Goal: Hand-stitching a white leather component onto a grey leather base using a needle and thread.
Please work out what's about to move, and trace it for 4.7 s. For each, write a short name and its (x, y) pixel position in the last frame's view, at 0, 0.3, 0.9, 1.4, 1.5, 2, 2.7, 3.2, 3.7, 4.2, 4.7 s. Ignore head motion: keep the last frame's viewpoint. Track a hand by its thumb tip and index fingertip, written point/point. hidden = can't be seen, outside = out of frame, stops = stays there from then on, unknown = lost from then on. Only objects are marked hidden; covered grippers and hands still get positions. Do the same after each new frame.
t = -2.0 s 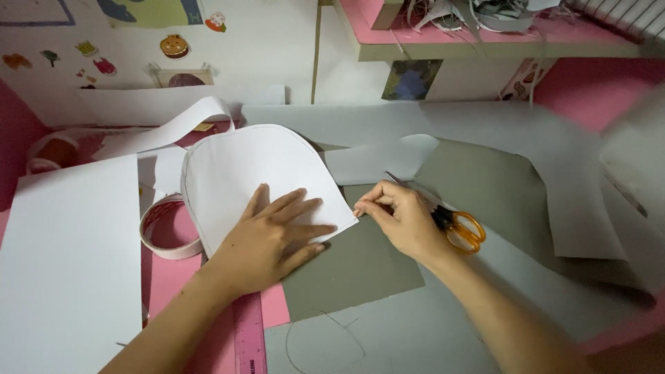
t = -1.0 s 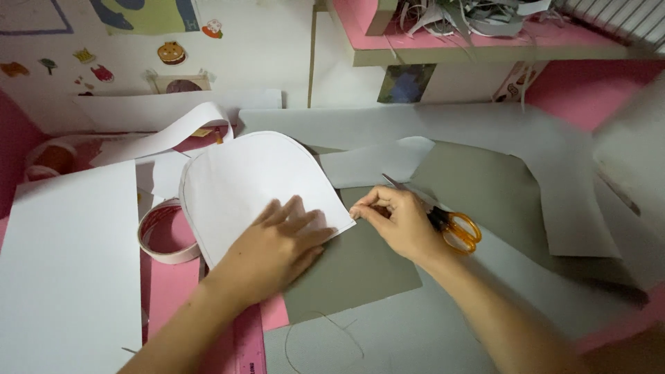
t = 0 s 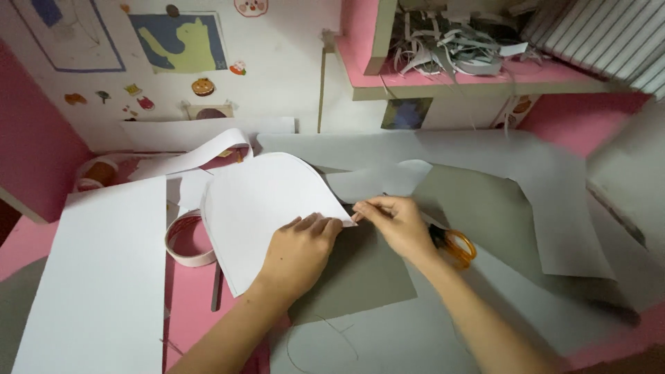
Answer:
sewing needle with thread: (354, 217) (338, 238) (320, 240) (281, 290) (266, 320) (317, 272) (285, 311) outside (320, 231) (298, 299) (351, 244)
left hand: (327, 230)/(333, 228) (321, 233)/(322, 236) (315, 230)/(321, 233) (306, 228)/(306, 249) (307, 227)/(306, 246) (299, 219)/(307, 217) (296, 221)/(305, 217) (296, 220)/(305, 213) (292, 224)/(298, 200) (296, 222)/(305, 213) (302, 227)/(309, 221)
right hand: (358, 206)/(353, 211) (341, 229)/(337, 237) (319, 248)/(324, 254) (300, 305)/(290, 317) (270, 369)/(269, 363) (313, 282)/(326, 268) (266, 347)/(273, 322) outside (327, 247)/(322, 227) (301, 301)/(301, 300) (368, 266)/(348, 251)

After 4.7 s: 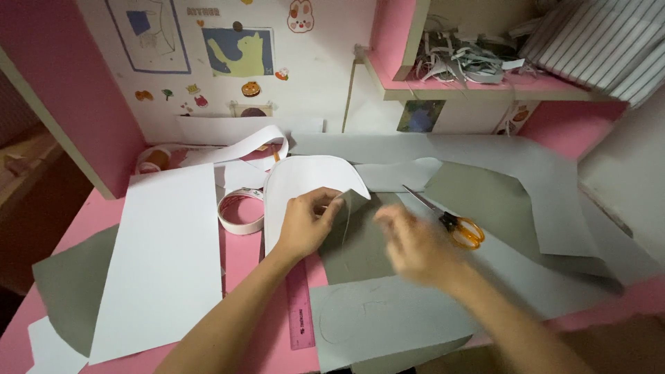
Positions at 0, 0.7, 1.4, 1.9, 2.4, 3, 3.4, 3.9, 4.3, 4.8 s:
sewing needle with thread: (380, 216) (379, 207) (377, 226) (378, 230) (378, 232) (380, 227) (377, 219) (376, 209) stops
left hand: (340, 202)/(345, 198) (362, 244)/(368, 237) (363, 245)/(368, 240) (361, 246)/(367, 241) (366, 245)/(371, 239) (356, 243)/(363, 234) (360, 219)/(359, 221) (356, 209)/(358, 218) stops
right hand: (394, 235)/(378, 221) (394, 197)/(378, 204) (380, 226)/(377, 213) (382, 231)/(380, 230) (383, 233)/(382, 235) (379, 230)/(381, 230) (380, 213)/(378, 217) (381, 210)/(383, 212) (378, 210)/(377, 210) (379, 209)/(377, 213)

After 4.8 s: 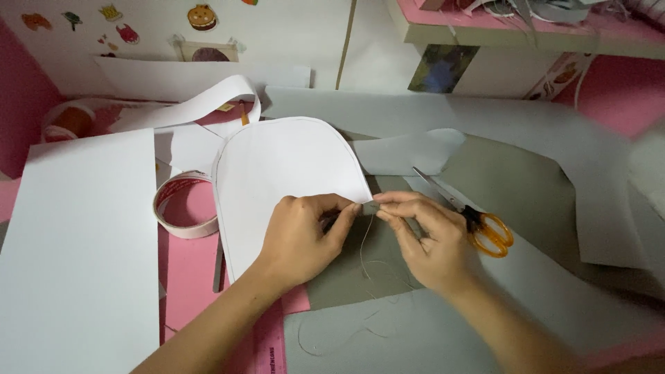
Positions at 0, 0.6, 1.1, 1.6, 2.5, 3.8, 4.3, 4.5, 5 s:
sewing needle with thread: (376, 207) (377, 206) (377, 208) (373, 212) (372, 224) (381, 188) (373, 203) (393, 187) (370, 235)
left hand: (352, 207)/(356, 215) (353, 206)/(356, 213) (355, 208)/(357, 212) (354, 214)/(362, 207) (352, 220)/(363, 215) (350, 232)/(361, 234) (353, 228)/(365, 225) (349, 237)/(356, 242) (351, 243)/(354, 241)
right hand: (384, 207)/(381, 213) (383, 209)/(380, 215) (383, 209)/(379, 215) (384, 217)/(376, 222) (373, 239)/(370, 215) (397, 188)/(379, 191) (380, 195)/(367, 198) (413, 180)/(406, 183) (377, 249)/(371, 234)

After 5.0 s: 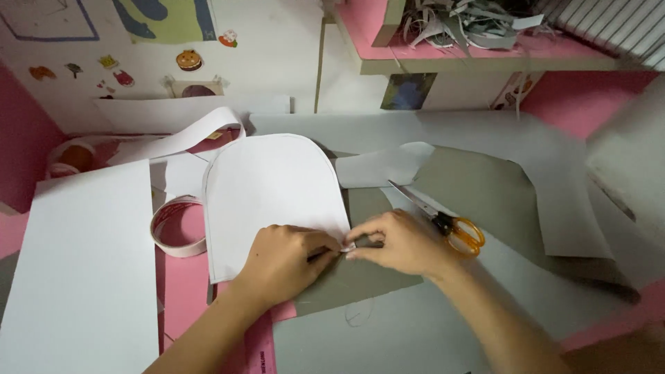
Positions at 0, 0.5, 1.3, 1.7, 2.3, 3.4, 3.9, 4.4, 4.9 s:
sewing needle with thread: (348, 246) (373, 212) (375, 209) (478, 167) (363, 244) (441, 176) (447, 179) (396, 191) (336, 233)
right hand: (356, 259)/(349, 245) (377, 218)/(372, 214) (378, 216)/(371, 211) (480, 170)/(476, 168) (367, 250)/(363, 245) (446, 177)/(443, 175) (452, 180)/(452, 183) (406, 184)/(406, 176) (345, 230)/(333, 232)

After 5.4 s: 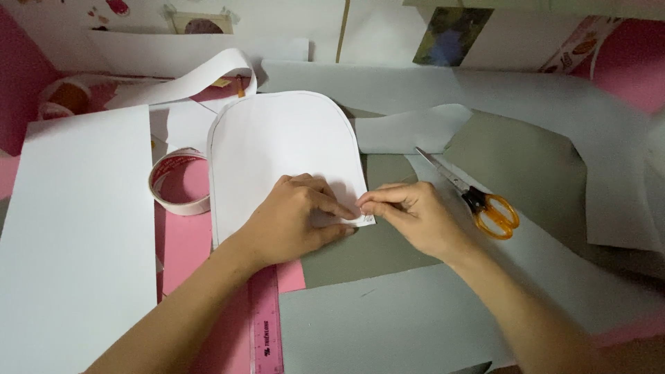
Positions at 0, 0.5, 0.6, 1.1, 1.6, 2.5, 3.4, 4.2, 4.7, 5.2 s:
white rounded leather panel with grey backing: (286, 164) (284, 165) (284, 164) (284, 163) (289, 158) (299, 160) (305, 166) (300, 162) (306, 166) (306, 165)
sewing needle with thread: (361, 207) (361, 208) (361, 208) (361, 206) (363, 194) (360, 186) (443, 139) (536, 128) (405, 162) (519, 135)
left hand: (347, 229)/(357, 218) (348, 231)/(352, 222) (347, 232)/(352, 226) (338, 230)/(339, 223) (349, 213)/(347, 209) (346, 191)/(350, 194) (341, 168)/(341, 168) (329, 158)/(328, 155) (352, 187)/(354, 184) (357, 209)/(360, 202)
right hand: (364, 206)/(356, 203) (365, 204)/(356, 202) (366, 205)/(358, 203) (369, 206)/(357, 202) (373, 197)/(363, 189) (370, 205)/(362, 191) (441, 135)/(446, 130) (529, 136)/(535, 119) (413, 162)/(413, 159) (516, 132)/(535, 131)

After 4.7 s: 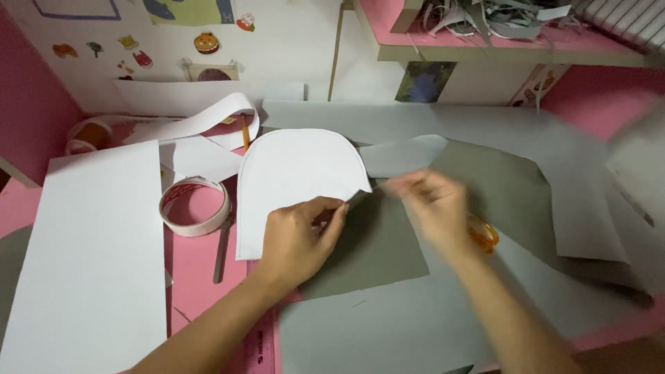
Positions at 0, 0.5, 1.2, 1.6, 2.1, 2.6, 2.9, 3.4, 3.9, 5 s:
sewing needle with thread: (388, 186) (488, 162) (371, 202) (362, 218) (359, 233) (360, 234) (360, 233) (360, 228) (388, 195) (354, 207)
left hand: (340, 208)/(342, 206) (345, 227)/(347, 222) (351, 247)/(358, 221) (349, 255)/(360, 250) (350, 251)/(355, 243) (348, 251)/(353, 243) (342, 253)/(346, 247) (342, 242)/(341, 239) (345, 223)/(347, 226) (341, 218)/(346, 220)
right hand: (395, 186)/(394, 184) (485, 159)/(501, 158) (394, 198)/(375, 181) (371, 220)/(358, 214) (365, 233)/(361, 232) (362, 233)/(361, 233) (363, 232)/(362, 232) (362, 229)/(362, 234) (398, 183)/(398, 188) (361, 208)/(364, 206)

